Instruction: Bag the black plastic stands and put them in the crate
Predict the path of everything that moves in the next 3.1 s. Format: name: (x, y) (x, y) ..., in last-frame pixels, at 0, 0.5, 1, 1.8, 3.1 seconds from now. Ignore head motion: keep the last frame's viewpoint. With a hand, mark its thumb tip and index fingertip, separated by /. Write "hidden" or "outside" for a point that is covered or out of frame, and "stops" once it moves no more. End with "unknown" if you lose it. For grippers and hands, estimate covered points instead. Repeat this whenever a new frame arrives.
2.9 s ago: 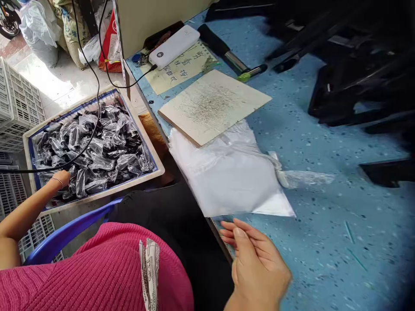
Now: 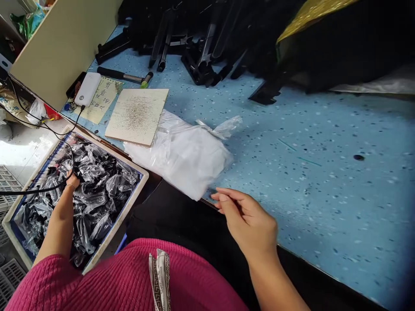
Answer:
left hand: (78, 177)/(74, 169) (89, 183)/(80, 177) unknown
right hand: (218, 193)/(214, 189) (219, 194)/(212, 189) (220, 194)/(211, 190) (221, 199)/(211, 192) (223, 204)/(211, 198)

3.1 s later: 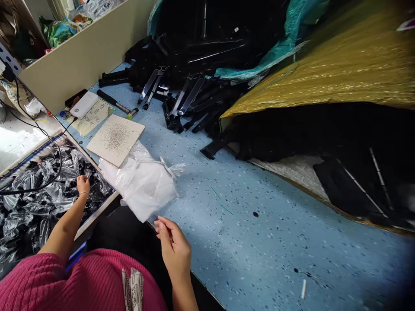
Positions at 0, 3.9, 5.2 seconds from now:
black plastic stand: hidden (279, 162) (273, 268)
left hand: (89, 177)/(86, 176) (233, 184)/(218, 170) (217, 200)/(211, 196)
right hand: (162, 224)/(156, 218) (261, 171)/(252, 177) (307, 147)/(293, 150)

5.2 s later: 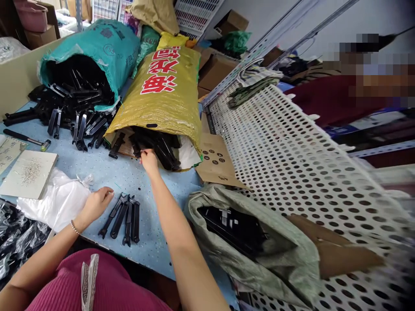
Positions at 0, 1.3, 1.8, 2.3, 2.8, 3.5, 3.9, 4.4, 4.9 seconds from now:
black plastic stand: (137, 147) (111, 214) (119, 226) stops
black plastic stand: hidden (141, 164) (121, 199) (107, 197) (105, 212) (116, 212) stops
black plastic stand: hidden (167, 158) (167, 158) (167, 158) (152, 173) (121, 202) (105, 204) (107, 222) (96, 225)
left hand: (115, 193)/(115, 191) (111, 203)/(108, 198) (127, 197)/(124, 201) unknown
right hand: (139, 149)/(139, 151) (143, 168)/(143, 170) (130, 195)/(129, 194) (113, 213)/(111, 223) unknown

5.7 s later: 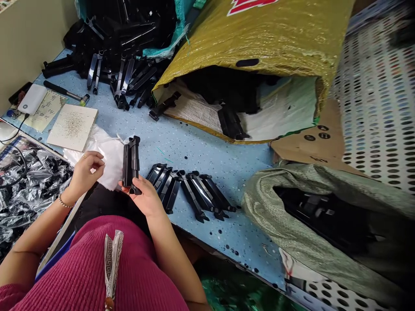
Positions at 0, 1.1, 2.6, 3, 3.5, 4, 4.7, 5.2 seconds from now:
black plastic stand: (156, 178) (156, 178) (156, 178) (156, 178) (156, 178) (156, 178) (154, 178) (153, 194)
black plastic stand: (131, 164) (118, 159) (49, 176) hidden hidden hidden hidden hidden
clear plastic bag: (110, 164) (118, 156) (49, 176) hidden hidden hidden hidden hidden
clear plastic bag: hidden hidden (128, 170) (125, 171) (114, 161) (130, 172) (134, 172) (138, 159)
left hand: (103, 167)/(105, 169) (122, 190)/(135, 178) (54, 189)/(57, 187) (65, 182)/(65, 180) (119, 170)/(112, 152) (124, 166)/(108, 152) (117, 168)/(126, 169) (128, 171)/(140, 158)
right hand: (131, 177)/(126, 177) (117, 194)/(120, 174) (128, 174)/(125, 175) (126, 167)/(121, 167) (120, 158)/(116, 153) (130, 168)/(133, 176) (171, 170)/(161, 168) (151, 202)/(140, 203)

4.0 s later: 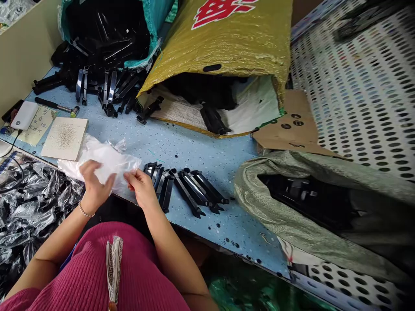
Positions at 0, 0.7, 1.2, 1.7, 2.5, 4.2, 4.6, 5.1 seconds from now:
black plastic stand: (165, 190) (165, 190) (165, 190) (165, 190) (165, 190) (141, 180) (139, 186) (129, 171)
black plastic stand: (152, 175) (147, 180) (147, 195) (130, 175) (63, 184) hidden hidden hidden
clear plastic bag: (123, 175) (128, 175) (129, 162) (129, 171) (64, 184) hidden hidden hidden
left hand: (117, 171)/(101, 158) (110, 173)/(119, 173) (122, 175)/(131, 162) (135, 213)/(151, 199) (74, 189)/(66, 188) (97, 171)/(104, 170) (104, 173)/(100, 169) (96, 177)/(107, 178)
right hand: (122, 171)/(127, 179) (163, 170)/(153, 169) (145, 203)/(136, 205) (138, 197)/(139, 194) (129, 199)/(127, 199) (136, 189)/(129, 184) (135, 191)/(128, 190) (129, 180)/(130, 183)

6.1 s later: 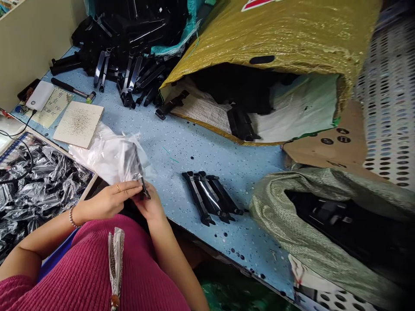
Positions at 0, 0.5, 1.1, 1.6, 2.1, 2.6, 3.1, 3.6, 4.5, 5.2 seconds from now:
black plastic stand: (203, 197) (203, 197) (203, 197) (203, 197) (203, 197) (203, 197) (203, 197) (203, 197) (177, 209) (173, 212)
black plastic stand: (132, 168) (132, 166) (61, 172) (62, 173) (62, 175) hidden hidden hidden hidden hidden
clear plastic bag: (132, 162) (134, 163) (61, 172) (62, 173) (62, 175) hidden hidden hidden hidden hidden
clear plastic bag: hidden hidden (138, 172) (137, 173) (138, 173) (138, 174) (150, 169) (149, 181) (161, 169) (160, 172)
left hand: (121, 196)/(145, 185) (129, 196)/(138, 182) (53, 186)/(54, 190) (67, 187)/(63, 182) (61, 194)/(64, 181) (78, 183)/(71, 174) (96, 186)/(100, 183) (147, 171)/(138, 173) (155, 164)/(154, 166) (146, 171)/(160, 161)
right hand: (135, 181)/(133, 182) (134, 186)/(130, 182) (143, 176)/(139, 174) (143, 175)/(140, 174) (143, 176)/(141, 175) (143, 176)/(141, 176) (151, 168)/(152, 164) (153, 174)/(155, 167) (175, 223)/(172, 226) (172, 219)/(160, 212)

